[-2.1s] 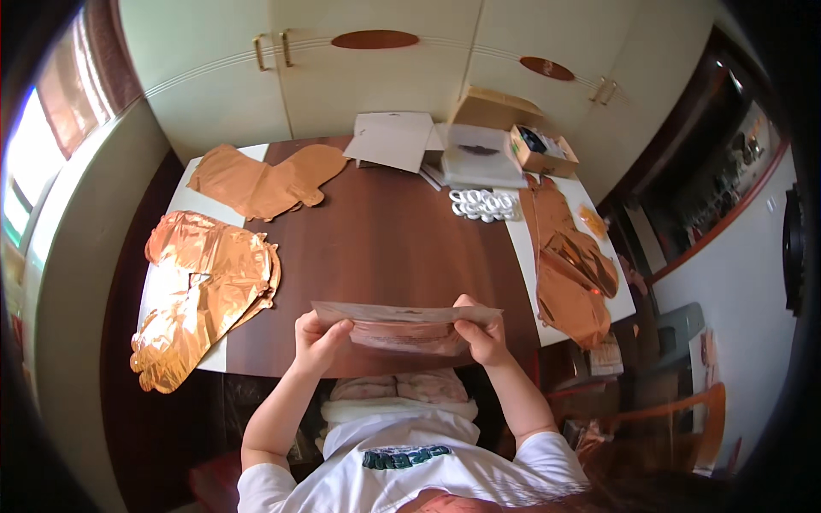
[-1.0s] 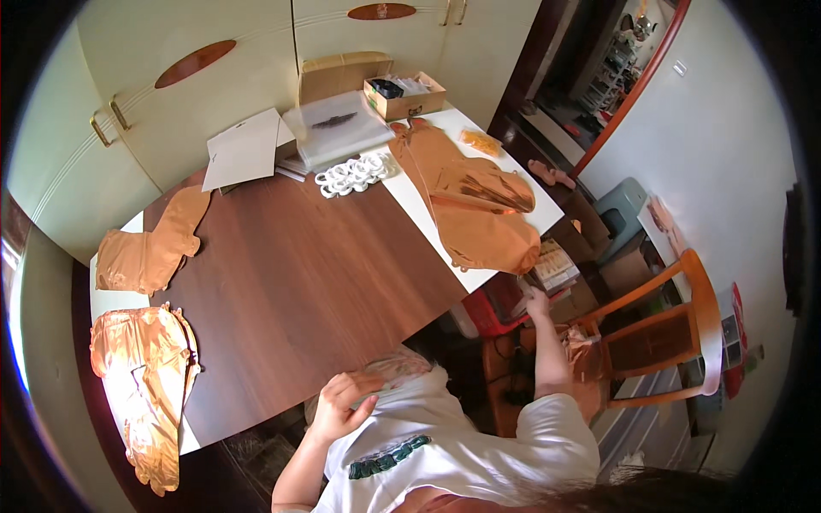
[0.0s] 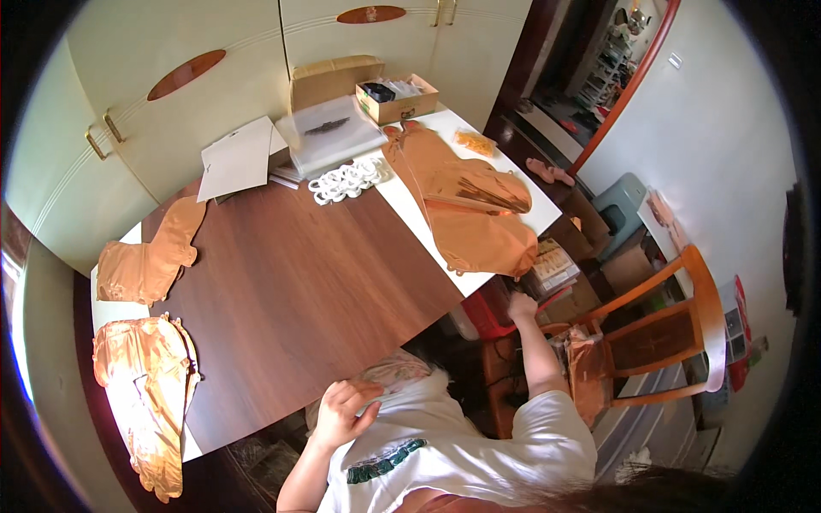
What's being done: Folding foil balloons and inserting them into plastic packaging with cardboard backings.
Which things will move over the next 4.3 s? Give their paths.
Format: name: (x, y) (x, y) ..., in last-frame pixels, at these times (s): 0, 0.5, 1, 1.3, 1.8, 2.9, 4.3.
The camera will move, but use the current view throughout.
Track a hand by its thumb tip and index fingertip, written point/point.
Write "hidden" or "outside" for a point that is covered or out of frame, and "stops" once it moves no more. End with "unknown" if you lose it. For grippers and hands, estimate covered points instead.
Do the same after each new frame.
left hand: (375, 403)/(377, 394) (375, 402)/(377, 394) (375, 403)/(378, 394) (378, 403)/(381, 394) (377, 404)/(380, 394) (269, 451)/(271, 450) (184, 398)/(181, 398)
right hand: (511, 304)/(515, 299) (501, 298)/(513, 288) (511, 300)/(515, 293) (500, 300)/(506, 298) (509, 297)/(516, 299) (277, 409)/(255, 402) (186, 368)/(185, 359)

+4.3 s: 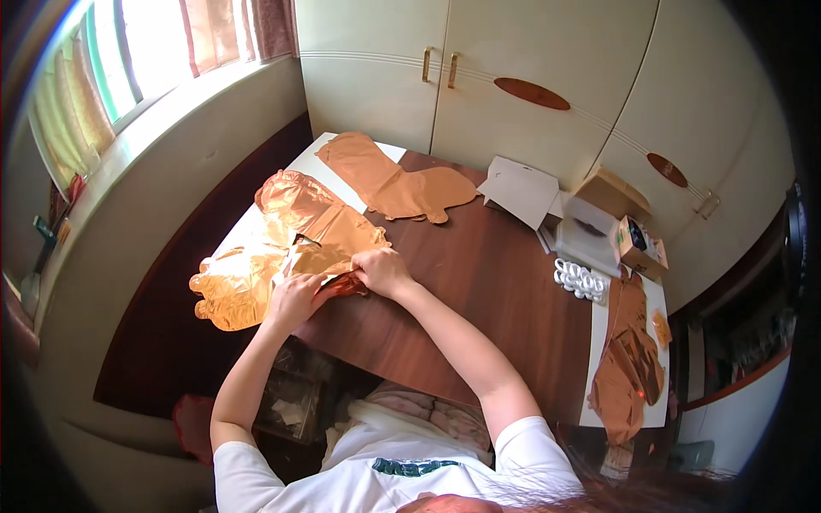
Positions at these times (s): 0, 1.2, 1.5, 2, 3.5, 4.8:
copper letter A foil balloon: (301, 250) (289, 241) (223, 213) (187, 147) (493, 324) (522, 329)
left hand: (324, 287)/(320, 284) (258, 214)/(254, 216) (168, 165)/(166, 168) (201, 157)/(201, 165) (443, 295)/(459, 267) (521, 336)/(540, 318)
right hand: (349, 274)/(354, 268) (341, 287)/(341, 278) (337, 290)/(336, 276) (332, 293)/(329, 263) (531, 309)/(542, 284) (625, 365)/(628, 365)

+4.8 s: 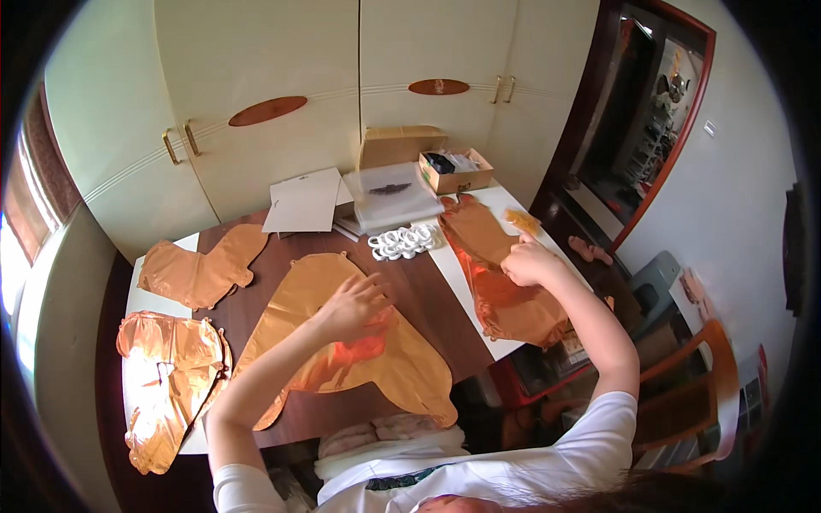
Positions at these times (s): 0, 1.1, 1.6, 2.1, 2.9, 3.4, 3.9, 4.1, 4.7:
copper letter A foil balloon: (346, 340) (275, 385) stops
copper lobed foil balloon: (503, 276) (356, 339) (350, 343) (347, 344) (350, 332) stops
left hand: (383, 328)/(390, 301) (305, 303)/(295, 276) (307, 313)/(289, 275) (331, 335)/(323, 296) (324, 330)/(307, 291) (324, 329)/(310, 292) (327, 332)/(315, 295) (321, 328)/(309, 291) (203, 315)/(199, 304)
right hand: (508, 278)/(512, 275) (383, 428)/(357, 402) (396, 351)/(389, 327) (397, 345)/(384, 323) (403, 359)/(386, 341) (399, 355)/(383, 334) (401, 355)/(384, 329) (399, 354)/(384, 328) (229, 303)/(224, 294)

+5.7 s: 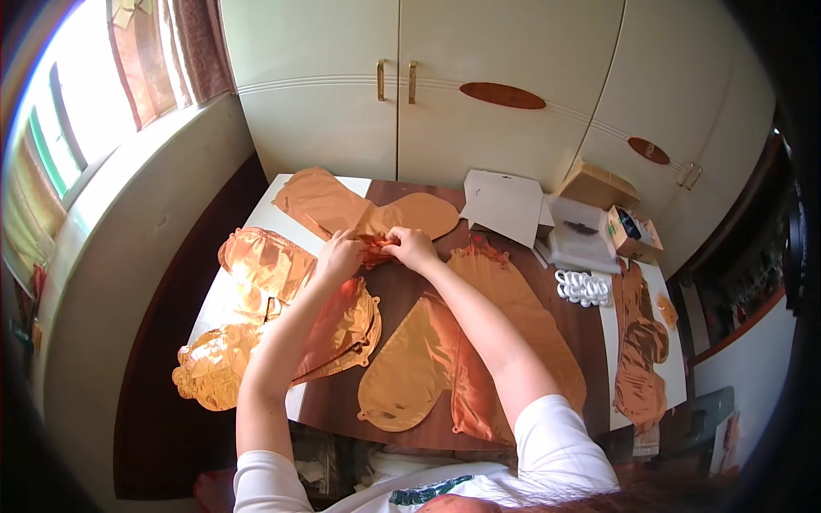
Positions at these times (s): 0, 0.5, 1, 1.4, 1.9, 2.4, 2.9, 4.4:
copper V-shaped foil balloon: (367, 218) (363, 215) (366, 216) (366, 214) (370, 208) (388, 148) (554, 128) (502, 360)
left hand: (362, 254)/(365, 249) (359, 250)/(362, 248) (363, 250)/(363, 232) (361, 251)/(360, 248) (374, 245)/(363, 229) (375, 246)/(352, 219) (357, 238)/(339, 216) (454, 338)/(456, 301)
right hand: (383, 248)/(389, 242) (384, 250)/(370, 238) (385, 246)/(384, 243) (381, 245)/(390, 243) (385, 207)/(381, 205) (443, 122)/(445, 111) (619, 118)/(619, 98) (527, 336)/(524, 319)

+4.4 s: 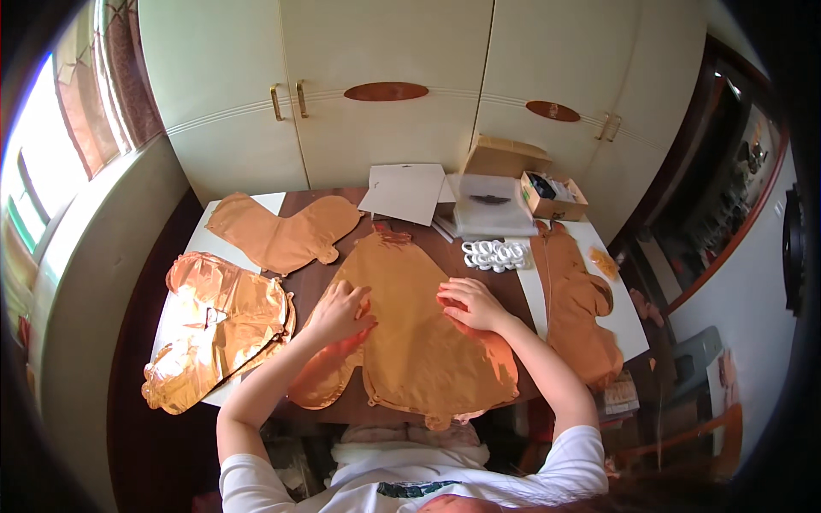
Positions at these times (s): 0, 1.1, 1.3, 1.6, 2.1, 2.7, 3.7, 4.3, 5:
left hand: (370, 322)/(367, 287) (382, 347)/(383, 301) (382, 346)/(384, 300) (381, 347)/(383, 300) (382, 348)/(383, 301) (382, 347)/(383, 300) (381, 347)/(395, 308) unknown
right hand: (445, 310)/(439, 294) (449, 311)/(442, 296) (448, 311)/(443, 296) (438, 300)/(446, 279) (436, 292)/(448, 284) (449, 307)/(443, 297) (419, 310)/(414, 285) (431, 310)/(425, 287) (431, 335)/(422, 276)

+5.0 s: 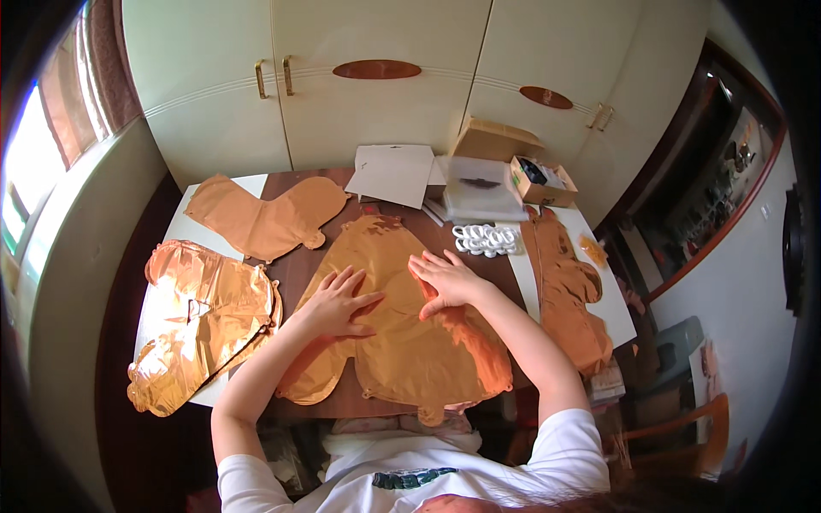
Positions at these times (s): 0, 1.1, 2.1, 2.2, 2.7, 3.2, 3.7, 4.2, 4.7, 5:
copper V-shaped foil balloon: (413, 333) (413, 333) (416, 333) (416, 333) (408, 329) (396, 326) stops
left hand: (369, 335)/(380, 293) (406, 303)/(410, 267) (406, 313)/(416, 268) (407, 313)/(415, 269) (408, 314)/(415, 269) (407, 311)/(416, 269) (401, 338)/(418, 309) (398, 348)/(418, 309) (396, 357)/(419, 309) (396, 358)/(420, 309)
right hand: (422, 322)/(411, 261) (420, 325)/(413, 256) (503, 382)/(515, 373) (492, 385)/(506, 378) (410, 393)/(416, 392) (394, 397)/(395, 390) (393, 397)/(395, 390) (392, 405)/(388, 397) (390, 411)/(381, 403) (387, 412)/(379, 402)

